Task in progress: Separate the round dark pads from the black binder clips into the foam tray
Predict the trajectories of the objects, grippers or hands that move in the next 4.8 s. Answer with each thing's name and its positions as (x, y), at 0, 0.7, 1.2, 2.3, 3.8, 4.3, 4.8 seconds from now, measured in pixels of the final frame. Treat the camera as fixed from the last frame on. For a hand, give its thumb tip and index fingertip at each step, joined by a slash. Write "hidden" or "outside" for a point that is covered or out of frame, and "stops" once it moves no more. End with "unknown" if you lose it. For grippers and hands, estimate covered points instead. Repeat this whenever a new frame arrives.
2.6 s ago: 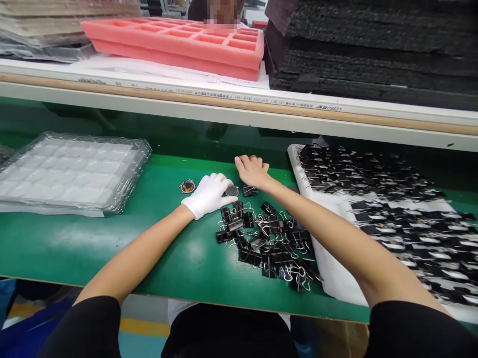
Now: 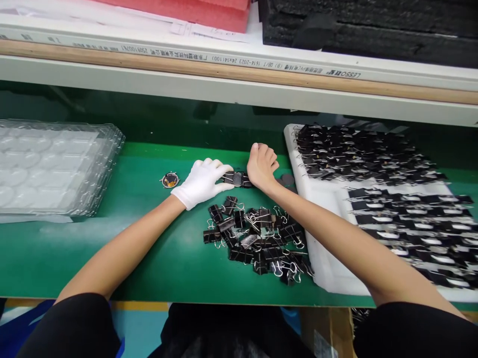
round watch part with dark pad: (238, 179) (241, 188) (336, 186) (327, 190) hidden hidden hidden
round watch part with copper inside: (170, 180) (170, 180) (170, 180) (170, 180) (215, 181) (211, 181) (210, 181)
black binder clip: (229, 178) (234, 192) (326, 188) (321, 191) hidden hidden hidden
black binder clip: (246, 180) (250, 185) (351, 186) hidden hidden hidden hidden
black binder clip: hidden hidden hidden hidden (231, 204) (231, 204) (234, 186)
left hand: (233, 185)/(231, 171) (219, 168)/(225, 176) (227, 177)/(228, 177) (217, 183)/(219, 174) (225, 186)/(218, 168) (219, 181)/(218, 170) (220, 186)/(212, 168)
right hand: (257, 143)/(252, 148) (257, 189)/(251, 186) (343, 191)/(336, 185) (323, 191)/(316, 182) (236, 184)/(216, 174) (231, 206)/(248, 209) (231, 178)/(244, 188)

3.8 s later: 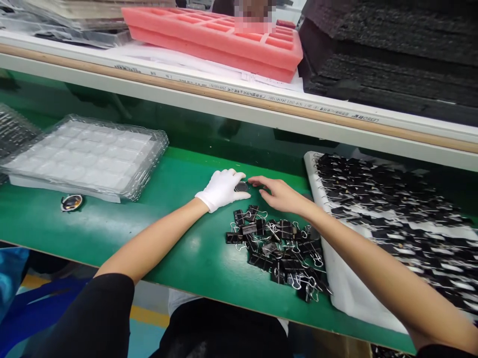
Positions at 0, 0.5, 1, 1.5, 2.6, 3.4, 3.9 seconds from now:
black binder clip: (252, 211) (252, 211) (256, 195) (252, 196) (247, 186) (234, 183) (237, 182)
black binder clip: hidden hidden hidden hidden hidden (267, 197) (255, 189)
left hand: (248, 194)/(242, 177) (244, 188)/(242, 179) (244, 193)/(238, 177) (241, 197)/(233, 187) (247, 197)/(237, 181) (240, 197)/(234, 178) (240, 192)/(230, 180)
right hand: (260, 192)/(242, 182) (254, 211)/(269, 217) (257, 187)/(266, 198) (248, 163)/(248, 161) (259, 170)/(260, 176) (272, 195)/(273, 205) (252, 174)/(262, 180)

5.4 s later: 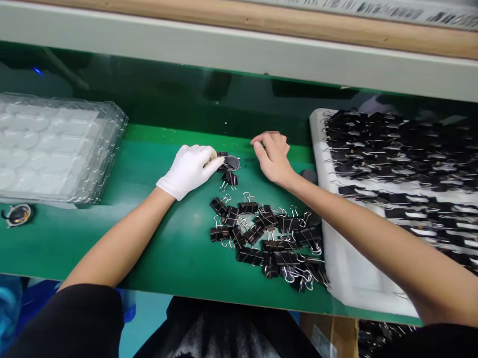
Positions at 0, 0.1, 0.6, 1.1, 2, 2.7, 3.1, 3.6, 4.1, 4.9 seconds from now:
round watch part with copper inside: (232, 163) (229, 159) (225, 155) (225, 156) (228, 171) (231, 171) (228, 166) (244, 180) (251, 185) (375, 202)
round dark pad: (232, 162) (229, 158) (225, 154) (225, 155) (228, 170) (231, 170) (228, 164) (244, 178) (251, 184) (376, 200)
black binder clip: (223, 159) (220, 157) (216, 154) (216, 156) (221, 169) (223, 168) (219, 164) (231, 176) (237, 182) (353, 202)
black binder clip: (230, 178) (230, 178) (245, 167) (240, 174) (241, 173) (243, 173) (242, 167) (259, 180) (264, 187) (392, 202)
left hand: (221, 159)/(213, 162) (217, 153)/(210, 159) (214, 150)/(208, 158) (212, 149)/(207, 158) (215, 157)/(205, 171) (221, 157)/(211, 169) (214, 143)/(208, 161) (223, 149)/(215, 179) (230, 161)/(230, 176) (232, 161)/(235, 160)
right hand: (254, 141)/(252, 148) (240, 153)/(251, 165) (246, 172)/(254, 175) (231, 129)/(251, 150) (253, 133)/(246, 135) (249, 130)/(243, 136) (237, 181)/(234, 160) (252, 188)/(253, 194) (259, 198)/(259, 190) (385, 210)/(378, 201)

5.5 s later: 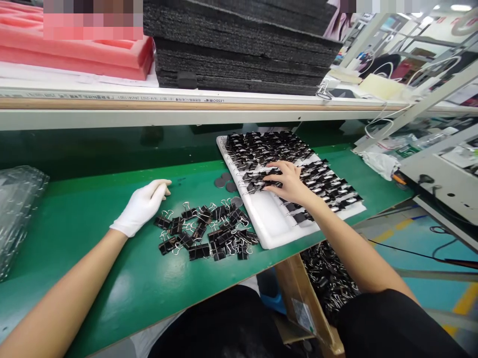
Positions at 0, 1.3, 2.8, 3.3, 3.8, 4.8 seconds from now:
round watch part with copper inside: hidden outside (152, 203) (155, 204) (156, 204) (162, 200)
round dark pad: hidden hidden (151, 199) (159, 203) (160, 202) (163, 199)
black binder clip: hidden hidden hidden (185, 217) (182, 190) (187, 189)
left hand: (164, 185)/(171, 185) outside (161, 210)/(157, 187) (162, 209)/(159, 204) (162, 209)/(162, 201) (167, 203)/(165, 188)
right hand: (265, 185)/(264, 182) (224, 222)/(217, 219) (157, 201)/(153, 198) (174, 208)/(170, 204) (186, 183)/(191, 187) (183, 188)/(183, 186)

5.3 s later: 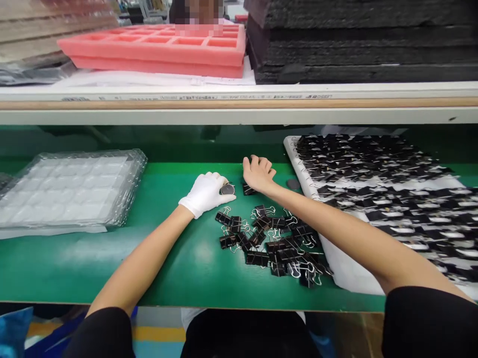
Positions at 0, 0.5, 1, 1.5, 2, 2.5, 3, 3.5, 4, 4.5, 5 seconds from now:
round watch part with copper inside: (228, 190) (238, 190) (241, 190) (234, 187) (233, 191) (243, 189) (247, 190) (248, 190) (249, 187) (354, 199) (351, 206)
round dark pad: (228, 189) (238, 189) (240, 189) (234, 186) (233, 190) (243, 189) (247, 189) (248, 189) (250, 185) (355, 197) (352, 205)
black binder clip: (249, 189) (249, 190) (249, 189) (236, 180) (226, 186) (234, 187) (238, 188) (240, 189) (240, 186) (340, 200) (336, 209)
black binder clip: (260, 211) (260, 211) (260, 211) (263, 209) (254, 190) (256, 192) (255, 191) (255, 192) (259, 188) (370, 198) (368, 205)
left hand: (234, 197)/(226, 186) (244, 196)/(233, 186) (248, 197)/(236, 187) (241, 197)/(237, 174) (229, 195)/(233, 182) (237, 194)/(235, 184) (242, 196)/(241, 184) (244, 196)/(243, 184) (246, 171)/(241, 188) (218, 163)/(223, 164) (209, 156)/(217, 166)
right hand: (245, 158)/(249, 159) (252, 159)/(252, 158) (254, 159)/(253, 162) (255, 203)/(271, 208) (249, 180)/(260, 185) (249, 157)/(253, 155) (260, 157)/(256, 162) (260, 158)/(256, 162) (256, 174)/(250, 175) (359, 208)/(353, 197) (359, 215)/(353, 208)

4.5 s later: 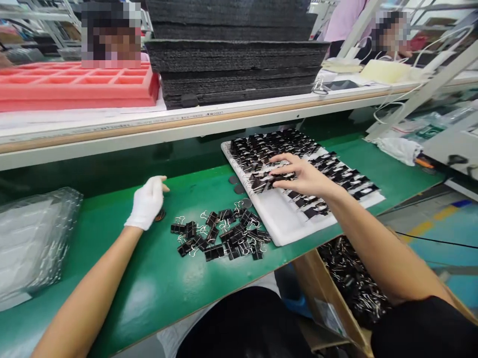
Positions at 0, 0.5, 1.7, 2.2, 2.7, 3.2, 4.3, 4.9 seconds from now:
round watch part with copper inside: (264, 181) (272, 187) hidden hidden hidden hidden hidden hidden
round dark pad: (264, 180) (272, 186) hidden hidden hidden hidden hidden hidden
black binder clip: (258, 185) (265, 192) hidden hidden hidden hidden hidden hidden
round watch part with copper inside: (159, 216) (159, 216) (157, 216) (160, 215) (159, 213) (161, 213) (176, 202) (181, 201)
round dark pad: hidden hidden (233, 183) (166, 209) (166, 209) (166, 209) (180, 204) (184, 202)
black binder clip: hidden hidden (180, 232) (180, 232) (180, 232) (179, 233) (196, 201) (195, 201)
left hand: (159, 182)/(168, 182) (149, 177)/(162, 184) (171, 219)/(164, 210) (176, 216)/(162, 214) (176, 214)/(163, 216) (172, 214)/(167, 202) (185, 208)/(178, 202) (190, 207)/(182, 200)
right hand: (267, 187)/(264, 180) (277, 192)/(274, 188) (240, 193)/(236, 192) (167, 212)/(164, 209) (166, 211)/(169, 203) (175, 227)/(177, 224) (183, 174)/(188, 177) (185, 174)/(190, 176)

